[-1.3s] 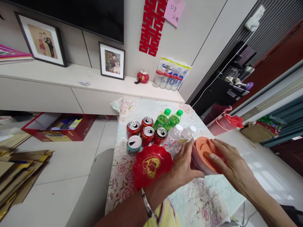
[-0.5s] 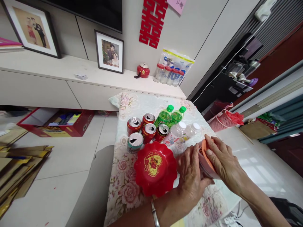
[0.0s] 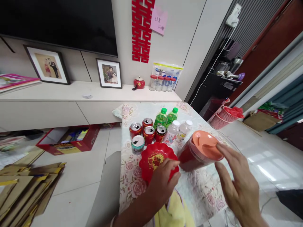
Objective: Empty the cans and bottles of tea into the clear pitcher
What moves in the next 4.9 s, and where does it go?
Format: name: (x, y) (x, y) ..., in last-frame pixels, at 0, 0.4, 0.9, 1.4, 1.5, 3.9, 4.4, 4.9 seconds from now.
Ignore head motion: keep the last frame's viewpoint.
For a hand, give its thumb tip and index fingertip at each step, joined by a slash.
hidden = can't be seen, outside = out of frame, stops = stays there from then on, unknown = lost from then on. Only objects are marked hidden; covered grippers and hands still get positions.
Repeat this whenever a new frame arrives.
clear plastic bottle with yellowish label: (185, 130) (185, 130) (185, 130) (185, 130) (185, 130) (186, 133) (205, 103) (167, 165)
white bottle cap: (189, 123) (189, 123) (189, 123) (189, 123) (189, 123) hidden (207, 89) (173, 156)
left hand: (178, 175)/(181, 167) (149, 203)/outside (139, 197)/(139, 225) (142, 198)/(139, 226) (143, 198)/(139, 226) (186, 128)/(192, 127) (204, 96)/(209, 87) (167, 161)/(172, 138)
right hand: (215, 164)/(215, 148) (192, 203)/(188, 226) (201, 206)/outside (202, 207)/outside (202, 208)/outside unknown

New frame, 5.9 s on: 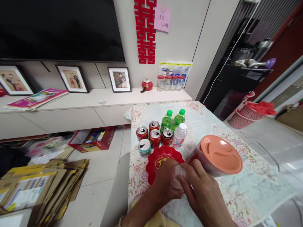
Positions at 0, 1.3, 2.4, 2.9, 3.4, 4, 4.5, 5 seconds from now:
clear pitcher with orange lid: (216, 158) (216, 158) (216, 158) (216, 158) (214, 158) (213, 161) (209, 162) (208, 169)
clear plastic bottle with yellowish label: (177, 178) (174, 171) (168, 160) stops
right hand: (182, 174)/(180, 169) (182, 175)/(178, 162) (191, 200)/(191, 194) (246, 173)/(241, 169) (239, 153)/(233, 148) (239, 163)/(245, 177) (236, 166)/(243, 180) (237, 172)/(249, 185)

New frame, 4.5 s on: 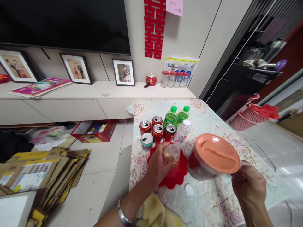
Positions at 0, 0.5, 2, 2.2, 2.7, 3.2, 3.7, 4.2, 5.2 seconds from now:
clear pitcher with orange lid: (214, 158) (212, 164) (200, 161) (200, 161) (198, 160) stops
right hand: (238, 164)/(244, 178) (240, 169)/(250, 183) (230, 162)/(232, 165) (231, 161)/(235, 168) (230, 159)/(235, 167) (230, 159)/(236, 168) (230, 159)/(236, 168) (229, 159)/(237, 169) (230, 160)/(233, 163)

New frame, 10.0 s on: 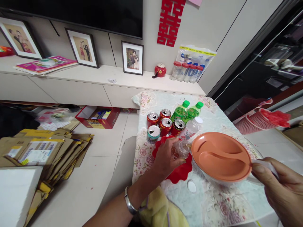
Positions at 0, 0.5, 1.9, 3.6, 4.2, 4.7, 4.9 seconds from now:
right hand: (247, 164)/(248, 170) (247, 164)/(249, 171) (248, 164)/(254, 174) stops

